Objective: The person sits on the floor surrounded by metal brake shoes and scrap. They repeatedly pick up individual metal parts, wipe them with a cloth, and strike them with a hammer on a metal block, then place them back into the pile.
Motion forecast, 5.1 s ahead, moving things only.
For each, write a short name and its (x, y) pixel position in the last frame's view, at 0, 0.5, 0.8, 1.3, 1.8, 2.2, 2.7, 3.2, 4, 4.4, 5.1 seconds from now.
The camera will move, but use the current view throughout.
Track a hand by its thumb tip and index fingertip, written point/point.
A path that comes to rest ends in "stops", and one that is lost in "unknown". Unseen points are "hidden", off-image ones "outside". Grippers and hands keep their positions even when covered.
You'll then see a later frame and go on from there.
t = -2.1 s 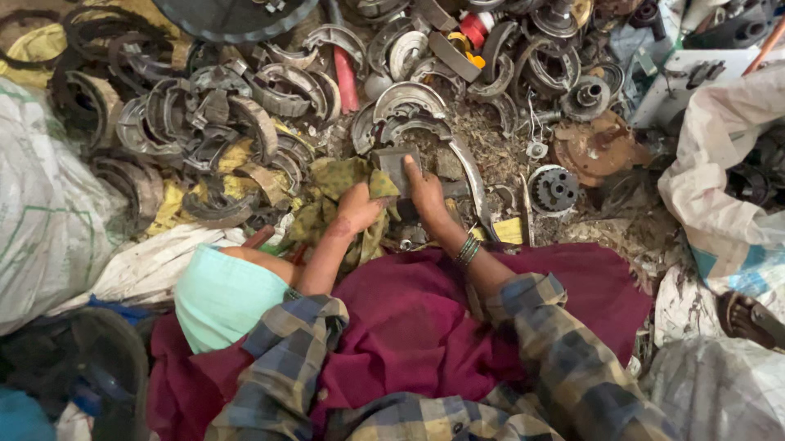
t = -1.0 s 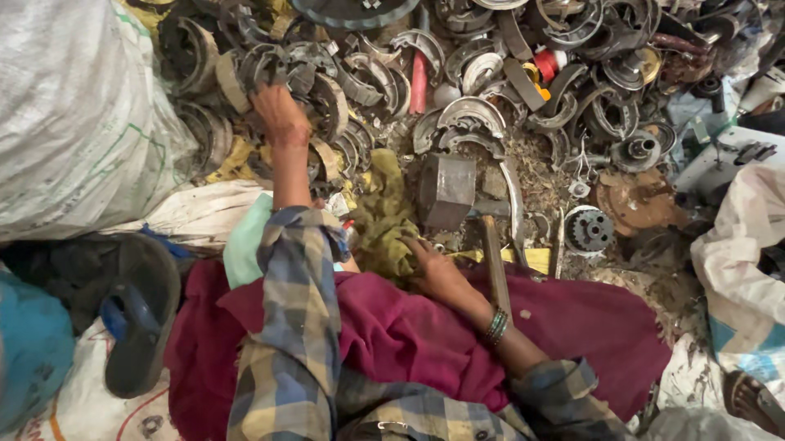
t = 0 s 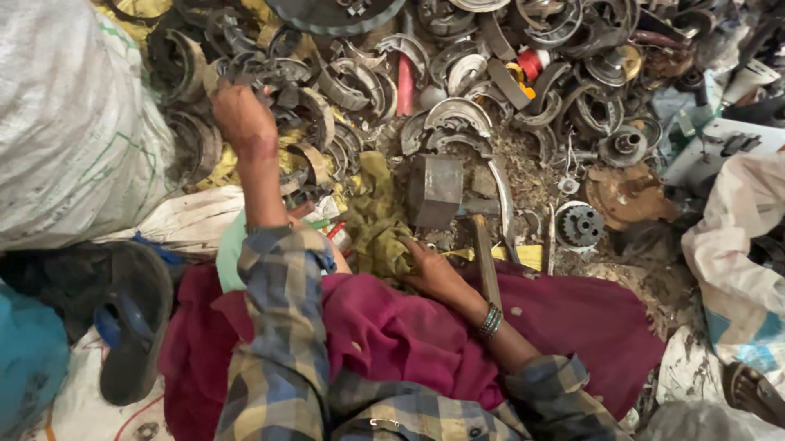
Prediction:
olive-yellow patterned cloth: (378, 223) (375, 224) (380, 213) (381, 216) (413, 209) stops
silver curved brake shoe: hidden hidden hidden (267, 76) (447, 127) (550, 201) (537, 199) (537, 198) (529, 216) (517, 217) (509, 213)
left hand: (270, 92)/(254, 82) (284, 75)/(280, 43) (290, 82)/(274, 61) (266, 88)/(251, 76) (446, 147)/(446, 103) (542, 220)/(551, 166) (518, 201)/(522, 189) (513, 207)/(516, 190) (521, 190)/(517, 178) (506, 186)/(498, 185) (499, 179)/(492, 190)
right hand: (398, 277)/(401, 232) (403, 275)/(399, 232) (409, 247)/(410, 206) (407, 257)/(403, 213) (490, 212)/(521, 163) (567, 219)/(572, 199) (551, 214)/(547, 198) (546, 212)/(551, 198) (539, 206)/(511, 231) (554, 199)/(525, 214) (540, 207)/(524, 215)

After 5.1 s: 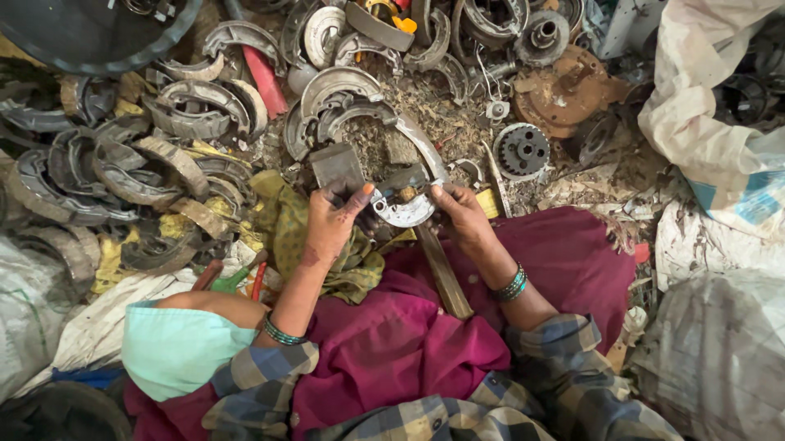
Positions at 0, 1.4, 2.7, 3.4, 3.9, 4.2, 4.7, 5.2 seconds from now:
grey brake shoe with lining: hidden hidden hidden (102, 131) (91, 162) (96, 183) (124, 164) (111, 163)
left hand: (369, 189)/(370, 199) (352, 182)/(342, 177) (113, 155)/(68, 126) (143, 142)/(105, 138) (36, 141)/(40, 137) (20, 154)/(33, 148) (41, 137)/(59, 144) (62, 128)/(99, 128)
right hand: (437, 189)/(426, 200) (482, 153)/(486, 151) (446, 180)/(449, 169) (448, 180)/(451, 166) (447, 181)/(449, 169) (445, 182)/(447, 168) (443, 181)/(444, 170) (448, 179)/(448, 165)

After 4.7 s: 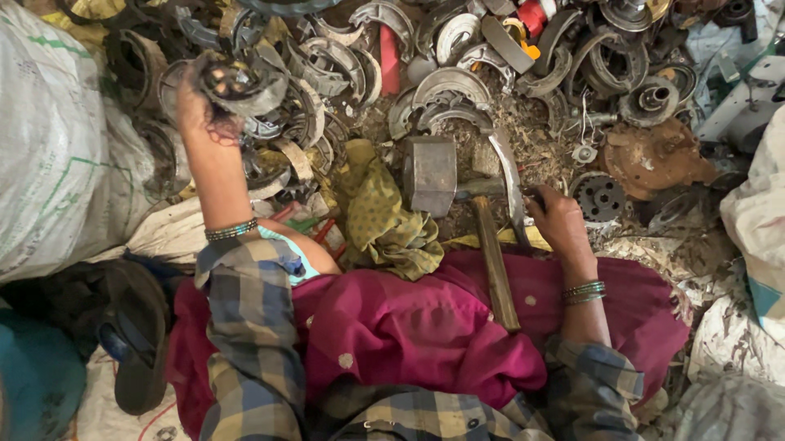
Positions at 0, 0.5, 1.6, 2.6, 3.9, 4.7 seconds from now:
olive-yellow patterned cloth: (383, 218) (383, 218) (408, 209) (431, 225) (392, 196) (393, 197)
wooden-handled hammer: (492, 251) (492, 251) (492, 251) (492, 251) (493, 249) (469, 218)
grey brake shoe with lining: (245, 96) (266, 85) (509, 234) (464, 214) (417, 173) (410, 174)
left hand: (192, 51)/(203, 61) (242, 42)/(269, 51) (404, 219)/(396, 185) (427, 255)/(433, 196) (407, 200)/(392, 165) (406, 195)/(391, 186)
right hand: (527, 200)/(530, 190) (534, 199)/(538, 186) (523, 244)/(522, 228) (452, 221)/(455, 209) (476, 251)/(477, 257) (454, 247)/(478, 235)

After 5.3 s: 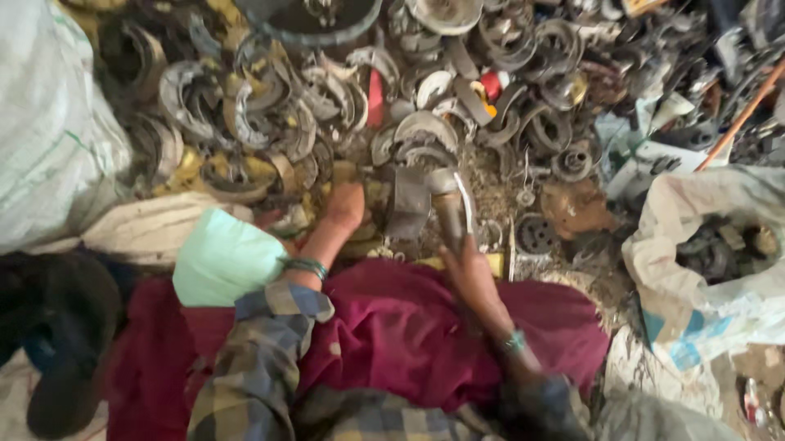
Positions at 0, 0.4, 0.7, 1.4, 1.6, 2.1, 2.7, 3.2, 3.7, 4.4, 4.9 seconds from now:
wooden-handled hammer: (453, 227) (625, 214) (537, 209) (648, 192) (481, 210) (666, 223) (677, 208) (557, 165) (472, 212) (459, 196) (476, 200)
left hand: (369, 209)/(360, 201) (371, 207)/(355, 200) (373, 210)/(360, 200) (371, 206)/(364, 200) (369, 205)/(366, 199) (369, 204)/(369, 199) (367, 201)/(367, 194) (368, 200)/(364, 193) (370, 193)/(367, 186) (368, 203)/(366, 195) (367, 199)/(365, 193)
right hand: (440, 247)/(453, 242) (567, 257)/(572, 239) (496, 256)/(504, 240) (567, 242)/(563, 219) (439, 232)/(454, 221) (595, 218)/(578, 193) (590, 235)/(578, 215) (542, 201)/(522, 209) (470, 227)/(477, 231) (454, 214)/(464, 216) (462, 211)/(475, 202)

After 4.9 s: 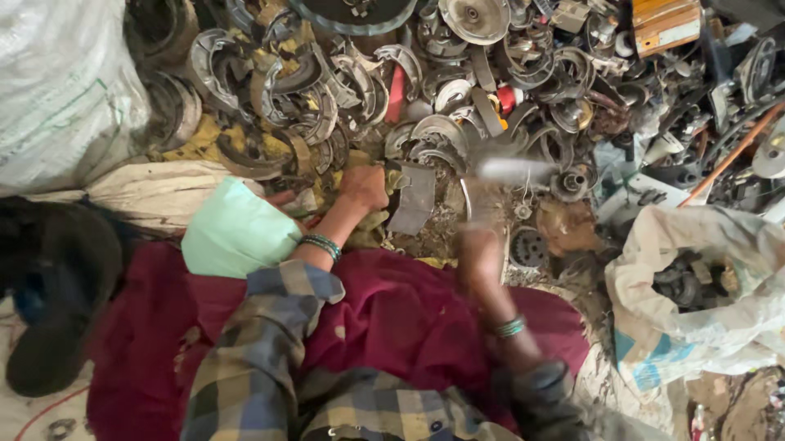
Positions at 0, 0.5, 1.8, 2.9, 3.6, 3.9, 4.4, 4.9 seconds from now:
wooden-handled hammer: (488, 208) (700, 223) (696, 233) (495, 214) (487, 220) (688, 232) (542, 191) (474, 207)
right hand: (471, 218)/(483, 210) (701, 235)/(744, 203) (716, 264)/(725, 211) (475, 239)/(489, 247) (471, 239)/(482, 239) (637, 234)/(608, 210) (525, 224)/(505, 233) (462, 238)/(452, 256)

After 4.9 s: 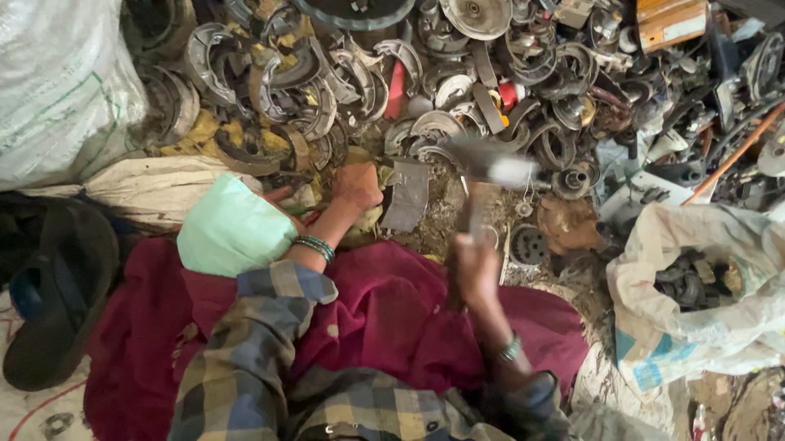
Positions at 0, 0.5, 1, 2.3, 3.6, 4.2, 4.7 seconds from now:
wooden-handled hammer: (476, 206) (588, 207) (498, 210) (461, 214) hidden (464, 310) hidden
grey brake shoe with lining: (391, 180) (392, 180) (387, 175) (385, 174) (390, 167) (393, 169) (425, 177)
left hand: (370, 194)/(364, 191) (369, 194)/(363, 188) (365, 192)/(360, 185) (368, 192)/(361, 186) (360, 179)/(358, 173) (370, 188)/(358, 176) (365, 206)/(366, 178)
right hand: (463, 237)/(453, 256) (547, 253)/(533, 236) (493, 243)/(487, 241) (456, 245)/(454, 249) (406, 199)/(411, 186) (457, 186)/(446, 181) (414, 189)/(416, 181)

